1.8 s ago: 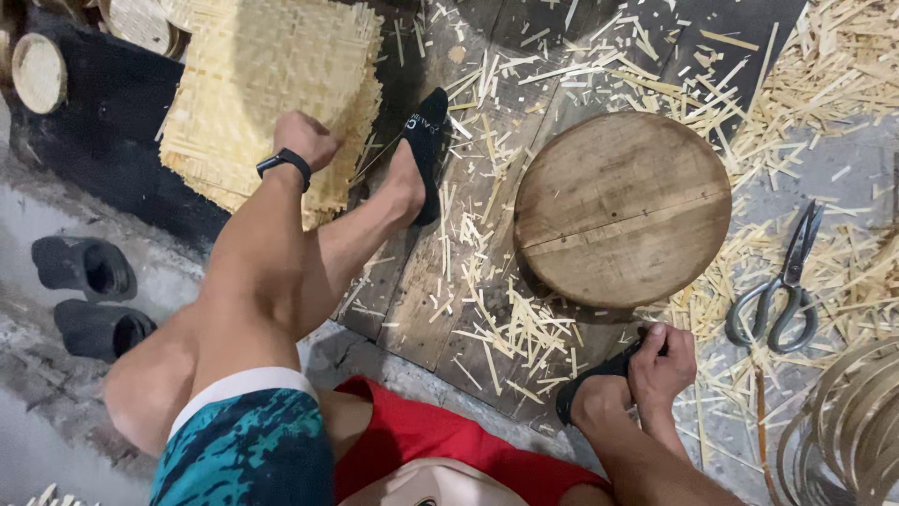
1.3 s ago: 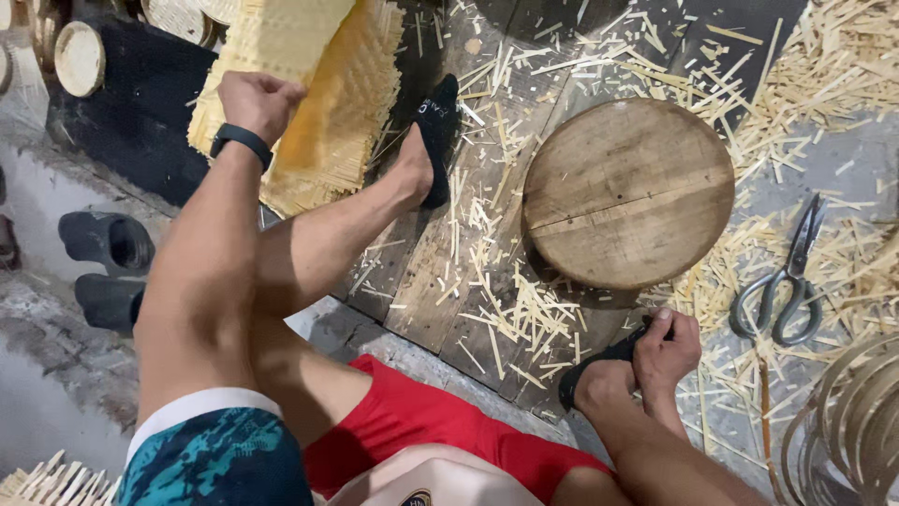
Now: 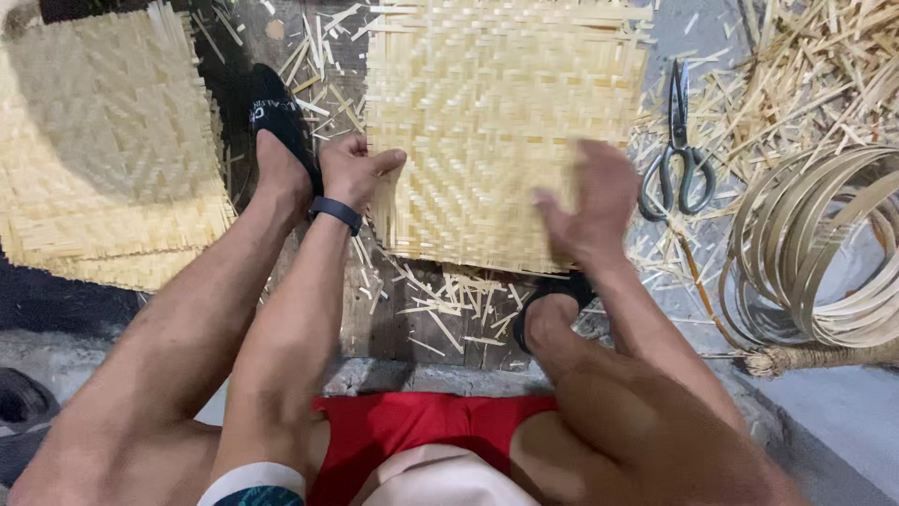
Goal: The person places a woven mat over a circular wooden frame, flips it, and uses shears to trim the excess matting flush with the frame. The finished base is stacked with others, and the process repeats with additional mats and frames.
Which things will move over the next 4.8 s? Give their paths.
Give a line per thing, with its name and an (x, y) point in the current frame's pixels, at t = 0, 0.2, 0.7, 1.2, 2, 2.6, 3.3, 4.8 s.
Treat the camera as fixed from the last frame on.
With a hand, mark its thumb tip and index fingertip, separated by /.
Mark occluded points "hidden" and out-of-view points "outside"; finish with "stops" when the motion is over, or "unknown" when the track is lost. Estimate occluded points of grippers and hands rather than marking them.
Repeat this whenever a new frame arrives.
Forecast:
woven bamboo mat: (506, 134) (506, 129) (505, 124) (473, 116) (485, 139) (491, 166) stops
bamboo hoop: hidden hidden hidden hidden outside (805, 286) (585, 268) (525, 156)
left hand: (402, 155)/(390, 150) (407, 158)/(394, 153) (409, 157)/(390, 160) (441, 198)/(420, 128) (487, 247)/(467, 153) (575, 137)/(623, 144) (445, 93)/(459, 152) (333, 80)/(366, 106)
right hand: (537, 194)/(575, 146) (490, 201)/(497, 150) (491, 200)/(499, 151) (481, 211)/(488, 161) outside outside outside/(775, 225) (751, 169)/(692, 172)

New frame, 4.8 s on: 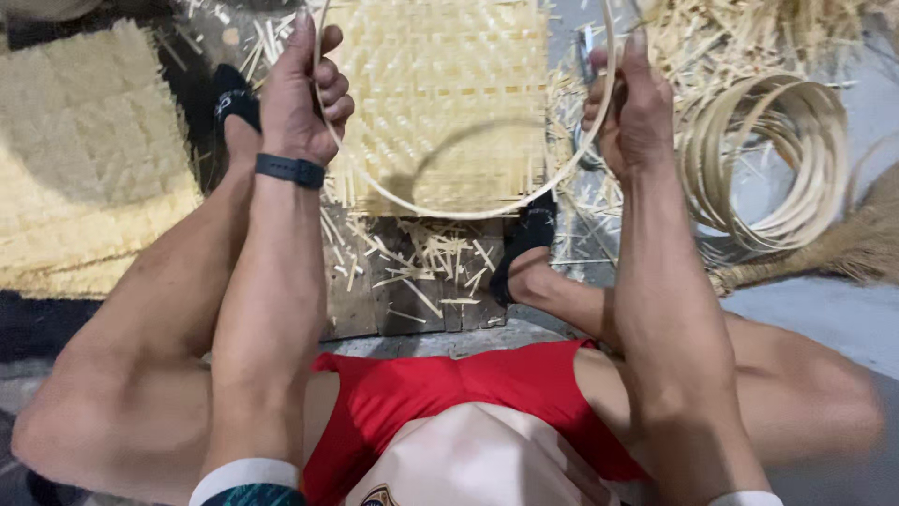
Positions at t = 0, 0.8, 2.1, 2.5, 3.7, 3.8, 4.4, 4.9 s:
woven bamboo mat: (438, 101) (438, 101) (444, 96) (449, 90) (439, 110) (436, 112) (437, 83) (438, 71)
bamboo hoop: (464, 70) (440, 114) (448, 102) (451, 109) (439, 114) (437, 117) (437, 83) (437, 71)
left hand: (297, 23)/(327, 47) (347, 114)/(338, 103) (403, 22)/(397, 32) outside/(423, 7) outside/(383, 11) (378, 5)/(371, 44) (319, 75)/(321, 87) (319, 35)/(348, 74)
right hand: (638, 48)/(599, 68) (527, 96)/(535, 90) (411, 187)/(429, 120) (412, 208)/(403, 157) (498, 15)/(501, 54) (501, 15)/(506, 56) (652, 6)/(674, 9) (533, 40)/(512, 62)

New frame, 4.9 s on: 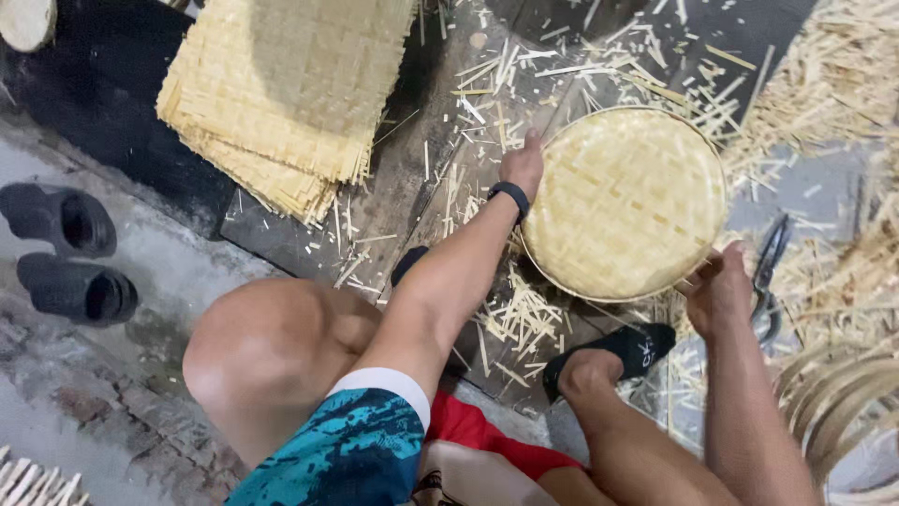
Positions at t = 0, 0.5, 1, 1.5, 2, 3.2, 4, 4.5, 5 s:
woven bamboo mat: (622, 204) (680, 204) (622, 246) (622, 246) (622, 246) (629, 245) (613, 244) (609, 247) (597, 241)
bamboo hoop: (622, 204) (677, 218) (621, 251) (621, 251) (621, 251) (628, 248) (613, 247) (610, 250) (597, 245)
round wooden mold: hidden (673, 216) (614, 234) (597, 251) (571, 241) (596, 240) (584, 240) (583, 245) (572, 239)
metal shears: (766, 278) (766, 278) (766, 278) (766, 278) (720, 328) (697, 288) (687, 276) (672, 252) (672, 247)
left hand: (541, 112)/(538, 148) (551, 117)/(565, 118) (580, 243)/(554, 186) (555, 244)/(549, 186) (597, 286)/(614, 218) (576, 302)/(636, 265) (599, 301)/(601, 235) (570, 306)/(603, 250) (537, 284)/(593, 262)
right hand: (731, 235)/(692, 232) (809, 260)/(767, 246) (633, 241)/(670, 197) (627, 265)/(663, 237) (680, 354)/(698, 352) (687, 288)/(718, 301) (685, 299)/(723, 297) (689, 281)/(706, 291) (679, 276)/(706, 278)

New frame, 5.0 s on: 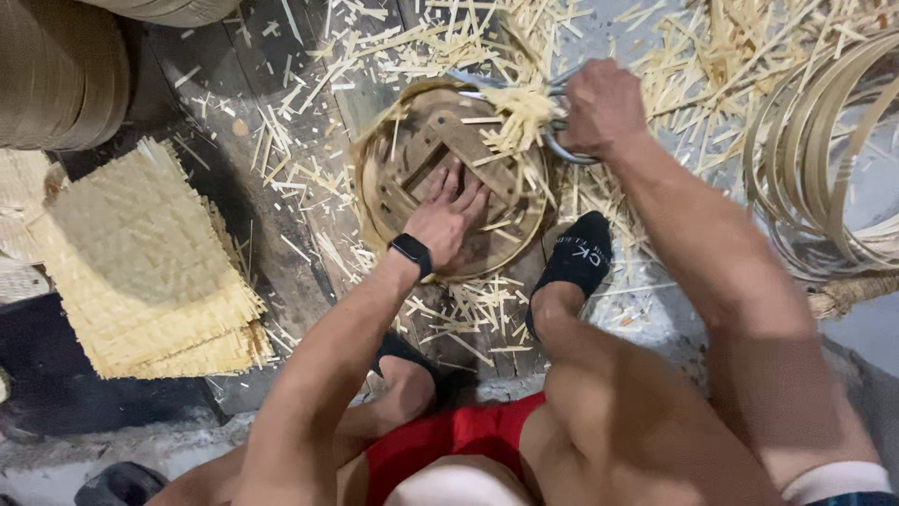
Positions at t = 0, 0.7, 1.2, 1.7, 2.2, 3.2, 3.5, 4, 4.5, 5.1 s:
woven bamboo mat: (452, 176) (453, 175) (449, 177) (449, 172) (453, 179) (457, 184) (459, 188) (457, 207) (455, 209) (463, 212)
bamboo hoop: (454, 180) (459, 179) (455, 181) (451, 177) (455, 181) (456, 184) (459, 188) (457, 207) (455, 209) (463, 212)
round wooden mold: (454, 180) (459, 183) (455, 181) (451, 179) (455, 181) (457, 185) (460, 188) (457, 208) (455, 209) (463, 213)
metal shears: (541, 110) (571, 114) (542, 117) (527, 112) (566, 117) (583, 92) (525, 107) (538, 131) (651, 88) (652, 95)
left hand: (462, 238)/(484, 184) (510, 235)/(489, 150) (475, 252)/(499, 179) (517, 207)/(468, 160) (496, 252)/(487, 183) (500, 228)/(456, 166) (504, 241)/(507, 168) (473, 278)/(506, 208) (410, 169)/(400, 124) (461, 125)/(450, 125)
right hand: (569, 128)/(595, 108) (583, 140)/(611, 120) (565, 126)/(598, 106) (555, 134)/(595, 122) (573, 134)/(604, 123) (582, 123)/(623, 110) (554, 128)/(579, 96) (566, 147)/(593, 129) (639, 139)/(689, 102) (532, 188)/(537, 184)

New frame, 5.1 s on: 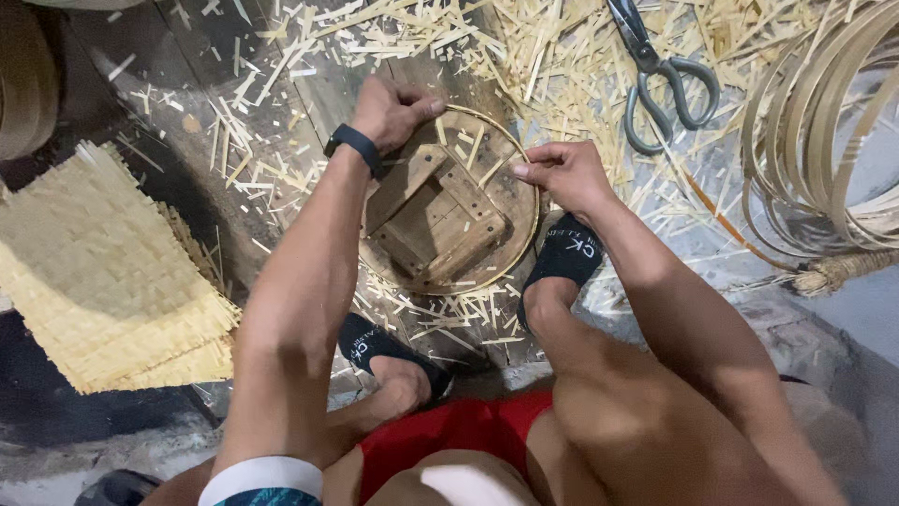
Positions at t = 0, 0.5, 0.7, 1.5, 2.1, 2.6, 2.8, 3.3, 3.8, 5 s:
woven bamboo mat: (447, 200) (438, 197) (438, 194) (439, 161) (439, 159) (415, 140) (434, 112) (270, 120) (410, 134) outside
bamboo hoop: (447, 200) (438, 197) (438, 194) (439, 161) (439, 159) (425, 140) (443, 114) (270, 120) (410, 134) outside
round wooden mold: (447, 201) (438, 199) (438, 196) (439, 165) (439, 162) (441, 149) (463, 123) (556, 184) hidden (408, 133)
left hand: (439, 104)/(427, 103) (377, 125)/(366, 131) (357, 158)/(347, 160) (376, 230)/(367, 231) (403, 240)/(396, 246) (364, 200)/(343, 186) (401, 216)/(365, 167) (117, 142)/(147, 123) (265, 90)/(280, 95) outside
right hand: (519, 169)/(524, 163) (529, 182)/(536, 171) (535, 189)/(538, 186) (541, 170)/(546, 164) (532, 184)/(539, 180) (460, 105)/(445, 109) (505, 121)/(493, 123) (620, 144)/(560, 116) (549, 185)/(530, 186) (540, 196)/(541, 200)

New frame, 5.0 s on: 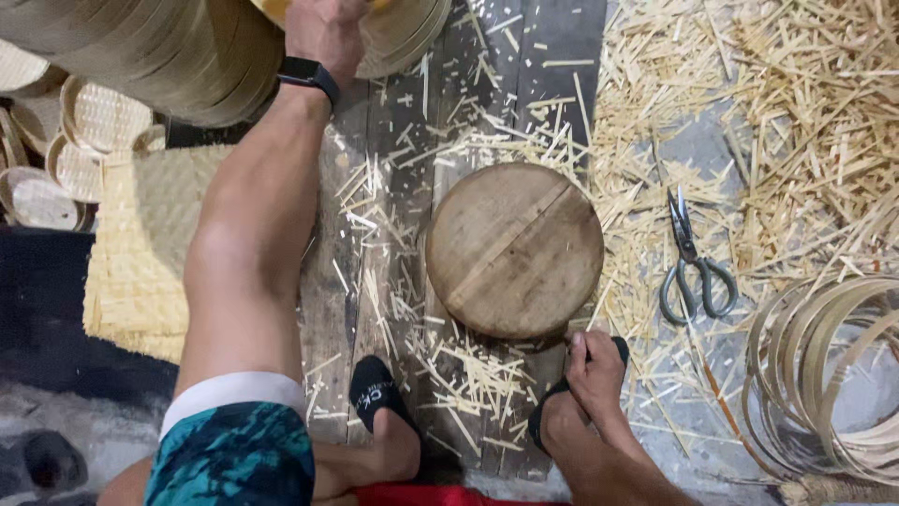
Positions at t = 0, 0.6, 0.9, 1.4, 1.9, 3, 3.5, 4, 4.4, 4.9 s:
woven bamboo mat: (362, 6) (296, 12) hidden hidden hidden hidden hidden hidden hidden hidden
bamboo hoop: (362, 8) (296, 17) hidden hidden hidden hidden hidden hidden hidden hidden
woven bamboo mat: (162, 242) (162, 242) (162, 242) (162, 242) (170, 200) (518, 234) (526, 237) (548, 240) (514, 247) (468, 233)
right hand: (577, 335)/(575, 339) (576, 339)/(572, 342) (576, 335)/(573, 338) (577, 330)/(574, 332) (583, 319)/(578, 325) (594, 298)/(609, 301) (510, 304)/(517, 255) (515, 313)/(525, 263) (512, 318)/(528, 270) (836, 422)/(845, 422)

